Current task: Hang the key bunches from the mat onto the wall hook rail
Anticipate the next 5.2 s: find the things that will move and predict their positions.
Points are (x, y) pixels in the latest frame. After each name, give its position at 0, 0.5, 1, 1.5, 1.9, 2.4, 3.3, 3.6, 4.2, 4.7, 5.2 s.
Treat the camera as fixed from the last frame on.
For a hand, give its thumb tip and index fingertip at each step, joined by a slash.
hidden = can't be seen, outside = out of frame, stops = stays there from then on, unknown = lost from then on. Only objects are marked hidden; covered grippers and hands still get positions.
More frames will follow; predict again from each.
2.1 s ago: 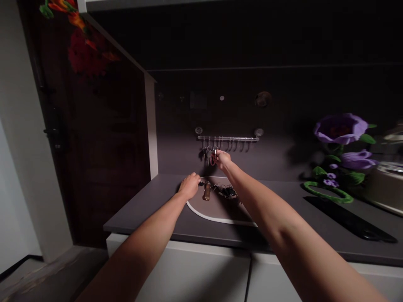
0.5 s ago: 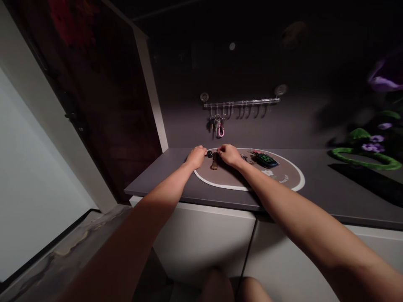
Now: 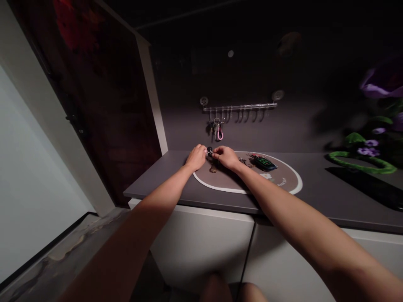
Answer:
small key bunch with black fob: (210, 152) (210, 153) (211, 153) (214, 150) (219, 144) (228, 124) stops
left hand: (206, 150)/(207, 152) (206, 148)/(208, 151) (205, 148)/(207, 151) (209, 150)/(211, 154) (213, 153)/(215, 156) (215, 154)/(216, 159) (214, 154)/(215, 159) (212, 154)/(214, 157) (211, 155)/(214, 156) (211, 155)/(215, 153) (213, 157)/(215, 157)
right hand: (213, 155)/(213, 154) (212, 152)/(213, 152) (214, 148)/(214, 149) (216, 144)/(218, 146) (221, 139)/(223, 143) (232, 121)/(232, 121) (229, 119)/(230, 120) (229, 123)/(229, 122) (230, 132)/(231, 129) (226, 152)/(225, 150) (224, 157)/(221, 156)

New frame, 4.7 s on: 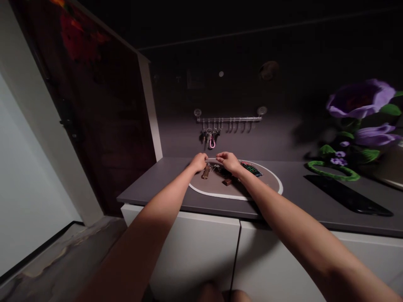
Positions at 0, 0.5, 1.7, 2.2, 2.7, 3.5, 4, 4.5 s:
key bunch with golden-brown tag: (207, 171) (207, 171) (207, 159) (208, 157) (207, 155) (215, 157) (222, 153) (222, 140)
left hand: (204, 162)/(207, 160) (205, 164)/(207, 164) (207, 150)/(209, 152) (205, 147)/(207, 150) (204, 145)/(207, 147) (210, 145)/(212, 146) (211, 151)/(214, 153) (213, 155)/(215, 159)
right hand: (217, 159)/(216, 157) (215, 164)/(213, 163) (210, 157)/(210, 158) (216, 152)/(215, 151) (213, 154)/(214, 153) (215, 149)/(215, 150) (224, 141)/(225, 143) (224, 125)/(228, 128)

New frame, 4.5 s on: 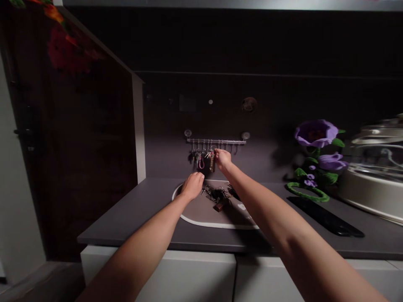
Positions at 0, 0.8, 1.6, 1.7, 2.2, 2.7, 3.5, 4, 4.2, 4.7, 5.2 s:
small silver key bunch: hidden hidden hidden hidden (206, 190) (206, 190) (203, 188) (202, 183) stops
left hand: (202, 176)/(204, 181) (201, 177)/(202, 181) (201, 179)/(203, 181) (201, 179)/(203, 181) (202, 183)/(204, 183) (205, 192)/(201, 193) (198, 185)/(197, 187) (196, 178)/(197, 180) (195, 175)/(196, 177) (198, 173)/(197, 174) (195, 171)/(195, 173)
right hand: (213, 146)/(217, 149) (213, 152)/(216, 153) (211, 154)/(211, 157) (211, 156)/(211, 158) (210, 172)/(210, 170) (211, 182)/(209, 181) (210, 183)/(209, 182) (208, 181)/(207, 180) (208, 181)/(206, 180) (207, 178)/(205, 176) (207, 177)/(208, 178)

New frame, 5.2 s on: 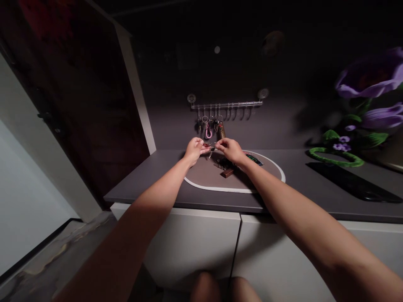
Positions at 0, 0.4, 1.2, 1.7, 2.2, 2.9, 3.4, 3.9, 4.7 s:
small silver key bunch: (211, 151) (215, 148) (223, 139) (227, 123) (226, 121) (226, 123) stops
left hand: (203, 141)/(202, 142) (208, 145)/(207, 146) (214, 151)/(215, 155) (215, 154)/(216, 157) (215, 154)/(216, 157) (214, 154)/(216, 157) (214, 154)/(215, 157) (212, 155)/(214, 156) (219, 157)/(221, 158)
right hand: (215, 146)/(216, 147) (218, 141)/(220, 142) (224, 134)/(226, 135) (231, 117)/(232, 116) (230, 115)/(231, 114) (229, 118)/(230, 119) (227, 121)/(230, 121) unknown

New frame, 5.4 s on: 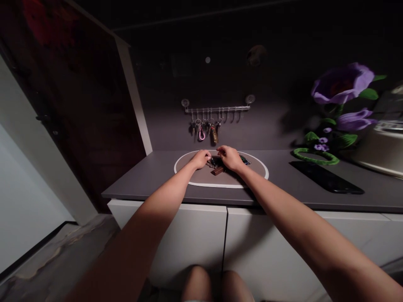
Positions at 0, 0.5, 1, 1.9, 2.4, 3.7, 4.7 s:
key bunch with long dark keys: (212, 162) (210, 161) (211, 157) (212, 153) (213, 152) (228, 128) (224, 130)
left hand: (209, 157)/(211, 159) (208, 157)/(207, 157) (210, 151)/(208, 151) (210, 145)/(208, 145) stops
right hand: (220, 153)/(215, 150) (220, 155)/(215, 153) (219, 155)/(215, 153) (215, 148)/(212, 148) (215, 146)/(214, 147) (229, 120)/(231, 122) (228, 120)/(228, 120)

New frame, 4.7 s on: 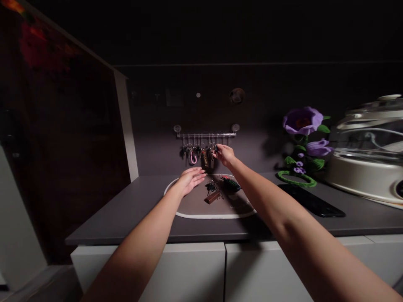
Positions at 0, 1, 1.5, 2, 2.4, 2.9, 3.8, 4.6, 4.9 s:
key bunch with reddish-brown leather strap: (212, 195) (212, 195) (212, 195) (212, 195) (209, 193) (207, 189) stops
left hand: (200, 170)/(200, 168) (205, 175)/(205, 174) (212, 185)/(217, 182) (209, 180)/(211, 182) (203, 173)/(204, 175) (196, 166)/(195, 169) (196, 166)/(196, 167) (200, 174)/(199, 171) (205, 175)/(204, 175)
right hand: (216, 145)/(217, 145) (217, 153)/(218, 150) (217, 169)/(216, 166) (216, 175)/(212, 172) (212, 176)/(209, 173) (208, 178)/(206, 177) (205, 177)/(205, 177) (211, 168)/(211, 170) (212, 166)/(213, 168)

